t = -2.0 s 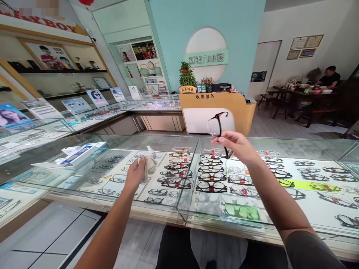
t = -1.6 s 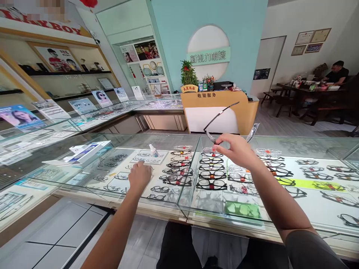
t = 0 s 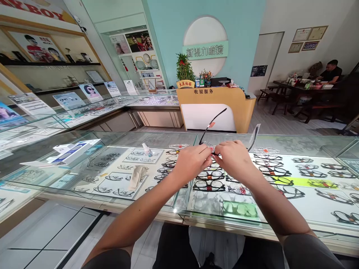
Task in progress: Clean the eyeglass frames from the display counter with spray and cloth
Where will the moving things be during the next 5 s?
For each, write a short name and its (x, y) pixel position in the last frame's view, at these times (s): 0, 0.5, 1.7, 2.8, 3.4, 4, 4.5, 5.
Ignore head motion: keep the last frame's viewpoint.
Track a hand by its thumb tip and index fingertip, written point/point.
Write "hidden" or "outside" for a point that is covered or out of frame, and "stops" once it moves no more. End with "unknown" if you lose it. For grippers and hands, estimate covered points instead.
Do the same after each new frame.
black-rimmed eyeglasses: (220, 143) (221, 142) (219, 144) (227, 134) (226, 141) (215, 116) (216, 114) (219, 114)
left hand: (206, 153)/(206, 158) (212, 156)/(212, 157) (208, 154)/(208, 157) (217, 163)/(210, 164) (216, 149)/(216, 128) (208, 126)/(199, 110) (205, 121)/(194, 112) (207, 122)/(198, 113)
right hand: (216, 154)/(218, 159) (216, 153)/(218, 157) (217, 154)/(219, 160) (231, 143)/(232, 151) (233, 128)/(228, 143) (227, 126)/(234, 107) (227, 123)/(236, 109) (229, 121)/(238, 103)

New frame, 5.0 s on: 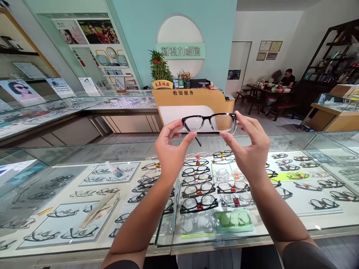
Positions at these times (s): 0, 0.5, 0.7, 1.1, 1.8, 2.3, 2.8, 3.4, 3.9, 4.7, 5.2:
black-rimmed eyeglasses: (209, 123) (204, 127) (204, 128) (206, 131) (205, 128) (205, 127) (203, 130) (203, 129) stops
left hand: (195, 132)/(182, 121) (195, 137)/(175, 124) (197, 140)/(174, 127) (202, 147)/(175, 130) (191, 138)/(174, 122) (190, 135)/(177, 121) (200, 143)/(176, 127) (201, 143)/(175, 126) (197, 137)/(177, 121) (196, 136)/(178, 122) (197, 143)/(173, 122)
right hand: (224, 132)/(232, 110) (223, 137)/(227, 115) (225, 139)/(226, 118) (226, 142)/(228, 119) (223, 141)/(231, 120) (223, 140)/(230, 120) (220, 140)/(224, 121) (220, 140)/(225, 119) (222, 138)/(231, 115) (221, 138)/(228, 117) (225, 142)/(235, 115)

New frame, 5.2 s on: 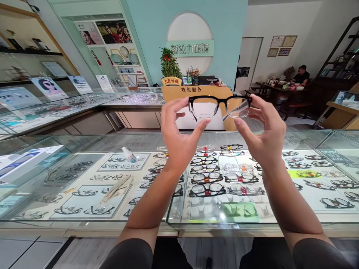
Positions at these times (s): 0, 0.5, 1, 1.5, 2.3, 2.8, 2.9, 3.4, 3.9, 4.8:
black-rimmed eyeglasses: (219, 107) (219, 129) (214, 142) (216, 144) (217, 144) (219, 144) (218, 144) (218, 145) (217, 147) (220, 154)
left hand: (210, 121)/(190, 100) (210, 142)/(194, 125) (208, 150)/(192, 136) (212, 152)/(198, 138) (212, 152)/(199, 138) (213, 153)/(200, 138) (213, 153)/(200, 138) (212, 152)/(199, 137) (215, 153)/(202, 138) (222, 164)/(208, 138)
right hand: (237, 122)/(249, 94) (233, 142)/(244, 121) (237, 148)/(242, 133) (238, 143)/(233, 137) (238, 142)/(231, 139) (239, 142)/(231, 138) (239, 142)/(231, 138) (238, 142)/(231, 140) (231, 148)/(228, 139) (224, 156)/(224, 158)

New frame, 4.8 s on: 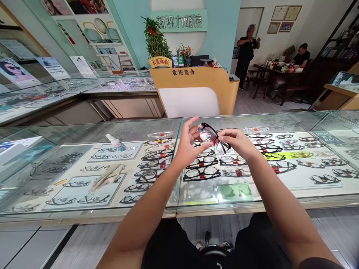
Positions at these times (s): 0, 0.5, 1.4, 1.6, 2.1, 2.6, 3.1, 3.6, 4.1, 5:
black-rimmed eyeglasses: (213, 137) (213, 127) (230, 129) (234, 135) (232, 142) (230, 143) (230, 143) (230, 143) hidden hidden
thin clear-rimmed eyeglasses with teal tag: hidden hidden hidden hidden hidden hidden (232, 134) (219, 121) (200, 137) (201, 141)
left hand: (215, 147)/(199, 119) (211, 137)/(211, 139) (231, 131)/(225, 133) (236, 138)/(232, 136) (233, 144)/(232, 141) (230, 137)/(229, 134) (229, 136)/(229, 135) (220, 123)/(217, 126) (200, 137)/(202, 139) (203, 141)/(204, 145)
right hand: (218, 138)/(218, 141) (216, 133)/(214, 133) (267, 109)/(260, 118) (271, 109)/(264, 119) (264, 109)/(259, 120) (259, 110)/(256, 119) (257, 111)/(254, 121) (246, 116)/(246, 125) (216, 136)/(216, 140) (209, 145)/(211, 147)

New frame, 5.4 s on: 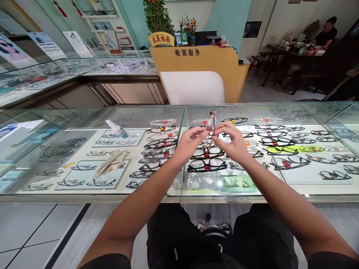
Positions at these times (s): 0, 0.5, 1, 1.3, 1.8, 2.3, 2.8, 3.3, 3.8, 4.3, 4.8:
thin clear-rimmed eyeglasses with teal tag: (210, 131) (209, 130) (209, 132) (209, 132) (208, 132) (209, 132) (214, 130) (216, 132) (206, 128) (183, 116) (209, 125)
left hand: (212, 131)/(211, 134) (208, 130)/(209, 133) (208, 130)/(209, 135) (209, 131)/(208, 136) (207, 130)/(208, 136) (209, 134)/(208, 139) (213, 136)/(211, 140) (216, 138)/(212, 140) (208, 130)/(206, 132) (185, 116)/(184, 120) (208, 132)/(204, 133)
right hand: (212, 137)/(213, 139) (214, 134)/(214, 136) (209, 141)/(212, 138) (207, 145)/(215, 141) (213, 145)/(218, 140) (252, 113)/(230, 129) (217, 130)/(222, 125) (219, 128)/(223, 130) (226, 128)/(219, 121) (216, 130)/(222, 136) (204, 144)/(205, 128)

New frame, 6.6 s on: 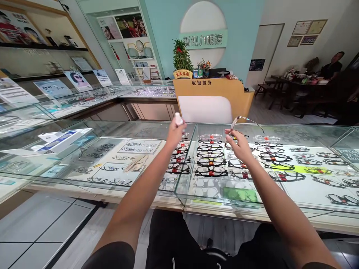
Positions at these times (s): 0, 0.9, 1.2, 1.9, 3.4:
thin clear-rimmed eyeglasses with teal tag: (232, 129) (220, 136) (216, 138) (223, 134) (229, 132)
small white spray bottle: (179, 122) (202, 141) (204, 141) (209, 143) hidden
left hand: (187, 125)/(184, 122) (198, 126)/(203, 145) (204, 130)/(206, 147) (211, 136)/(209, 152) unknown
right hand: (227, 136)/(224, 132) (218, 142)/(212, 145) (215, 145)/(208, 150) (222, 138)/(214, 141) (226, 136)/(217, 137)

